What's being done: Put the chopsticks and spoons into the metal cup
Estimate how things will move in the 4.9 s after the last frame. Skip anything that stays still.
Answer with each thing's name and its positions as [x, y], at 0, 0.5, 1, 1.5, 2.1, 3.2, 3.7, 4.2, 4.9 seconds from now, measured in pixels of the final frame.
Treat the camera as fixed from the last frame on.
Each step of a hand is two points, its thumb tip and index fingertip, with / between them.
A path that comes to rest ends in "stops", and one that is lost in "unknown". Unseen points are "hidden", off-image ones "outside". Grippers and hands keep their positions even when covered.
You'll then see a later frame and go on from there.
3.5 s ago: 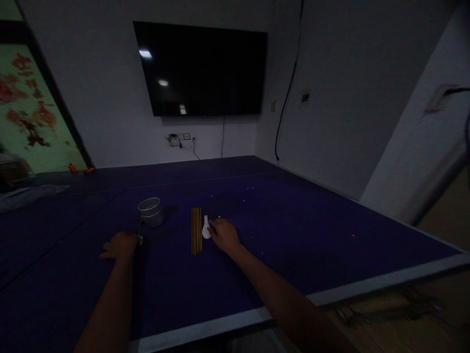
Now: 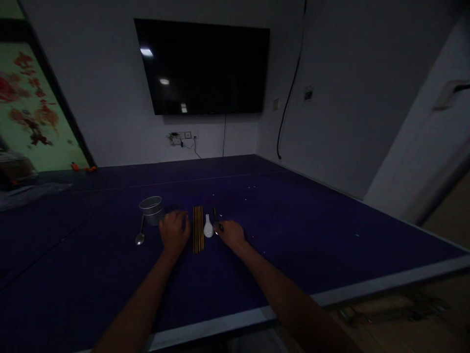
small metal spoon: [141, 233] [142, 228] [142, 223] [113, 213] [216, 206] [226, 216] [228, 220] [226, 220] [224, 222]
left hand: [187, 219]/[186, 214] [139, 228]/[134, 232] [144, 231]/[142, 234] [120, 222]/[114, 218] [205, 228]/[208, 222] [193, 226]/[196, 217] stops
right hand: [216, 229]/[220, 230] [217, 229]/[218, 229] [216, 229]/[218, 229] [216, 223]/[218, 221] [206, 216]/[205, 227] [231, 221]/[227, 222] [233, 225]/[233, 224] [227, 226]/[230, 226] [225, 228]/[225, 230]

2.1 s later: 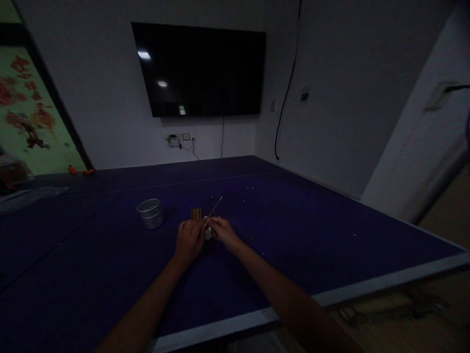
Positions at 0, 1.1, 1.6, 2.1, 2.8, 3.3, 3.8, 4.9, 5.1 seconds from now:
small metal spoon: [214, 208] [225, 218] [227, 222] [225, 222] [223, 223] [222, 224] stops
metal cup: [151, 214] [151, 214] [151, 214] [151, 214] [151, 214] [151, 214] [151, 212] [240, 206] [240, 208]
left hand: [204, 230]/[207, 223] [192, 228]/[195, 219] [191, 228]/[194, 218] [191, 228]/[194, 219] [191, 229]/[194, 220] [171, 220]/[171, 209] [159, 217]/[157, 214] [195, 223]/[192, 229] [197, 225]/[192, 233]
right hand: [205, 217]/[204, 229] [230, 223]/[226, 224] [232, 227]/[232, 226] [226, 228]/[229, 228] [225, 230]/[224, 232] [224, 231]/[224, 231] [228, 219]/[225, 216] [233, 211]/[245, 199] [233, 212]/[246, 199]

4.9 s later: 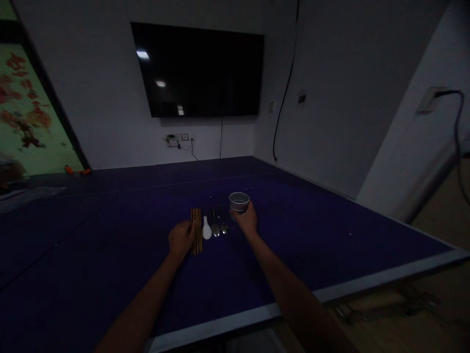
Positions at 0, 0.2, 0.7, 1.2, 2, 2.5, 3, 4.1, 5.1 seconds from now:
left hand: [195, 223]/[192, 229] [197, 225]/[191, 233] [198, 225]/[191, 233] [196, 223]/[191, 232] [193, 225]/[189, 233] [194, 230]/[190, 235] [195, 232]/[190, 238] [194, 232]/[189, 240] [190, 234]/[185, 238]
right hand: [232, 211]/[244, 199] [232, 212]/[245, 200] [230, 212]/[254, 197] [221, 212]/[225, 223] [220, 212]/[224, 221] [219, 214]/[222, 224] stops

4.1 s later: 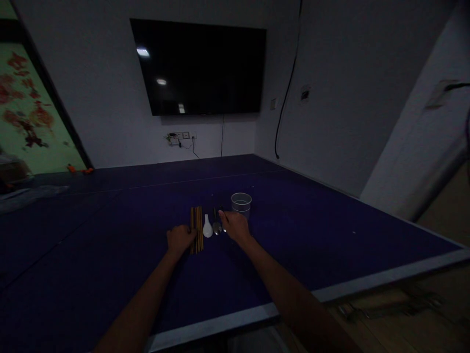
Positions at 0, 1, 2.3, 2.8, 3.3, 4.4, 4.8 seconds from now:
pair of wooden chopsticks: [192, 229] [188, 226] [237, 199] [257, 192] [256, 193] [252, 195] [251, 194]
left hand: [195, 230]/[190, 238] [191, 232]/[186, 236] [201, 226]/[200, 224] [193, 221]/[195, 222] [194, 221]/[195, 224] stops
right hand: [219, 213]/[223, 222] [218, 213]/[222, 223] [237, 197]/[230, 200] [253, 191]/[249, 196] [255, 191]/[249, 195] [246, 193]/[246, 198] [256, 193]/[247, 200]

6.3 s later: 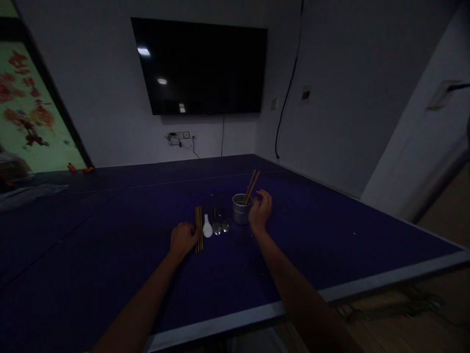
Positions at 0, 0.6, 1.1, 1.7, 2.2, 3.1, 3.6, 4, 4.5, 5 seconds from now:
pair of wooden chopsticks: [197, 229] [197, 229] [197, 229] [194, 230] [193, 230] [220, 209] [272, 187] [257, 191] [255, 192] [253, 192]
left hand: [198, 230]/[193, 237] [199, 231]/[195, 238] [200, 231]/[194, 239] [197, 230]/[189, 236] [195, 233]/[190, 237] [212, 230]/[208, 232] [204, 224]/[201, 224] stops
right hand: [258, 199]/[256, 192] [212, 226]/[214, 230] [212, 227]/[215, 230] [213, 226]/[216, 230] [212, 226]/[215, 229] [216, 210]/[211, 217] [270, 186]/[264, 189] [255, 192]/[253, 197] [254, 195]/[253, 195] [252, 196]/[250, 197]

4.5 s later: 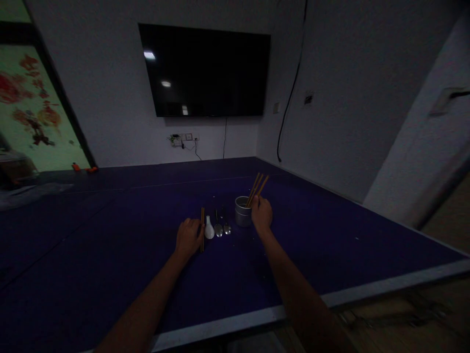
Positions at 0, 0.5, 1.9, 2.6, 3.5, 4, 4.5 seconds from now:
pair of wooden chopsticks: [203, 229] [203, 229] [201, 228] [196, 232] [194, 233] [208, 224] [246, 199]
left hand: [203, 226]/[202, 228] [203, 227]/[201, 228] [206, 239]/[199, 241] [200, 234]/[192, 237] [197, 237]/[192, 239] [209, 233]/[205, 235] [213, 231]/[208, 234]
right hand: [256, 198]/[254, 198] [254, 198]/[252, 200] [230, 212]/[233, 222] [228, 212]/[231, 223] [227, 213]/[229, 224] [213, 217]/[216, 230] [250, 196]/[240, 198]

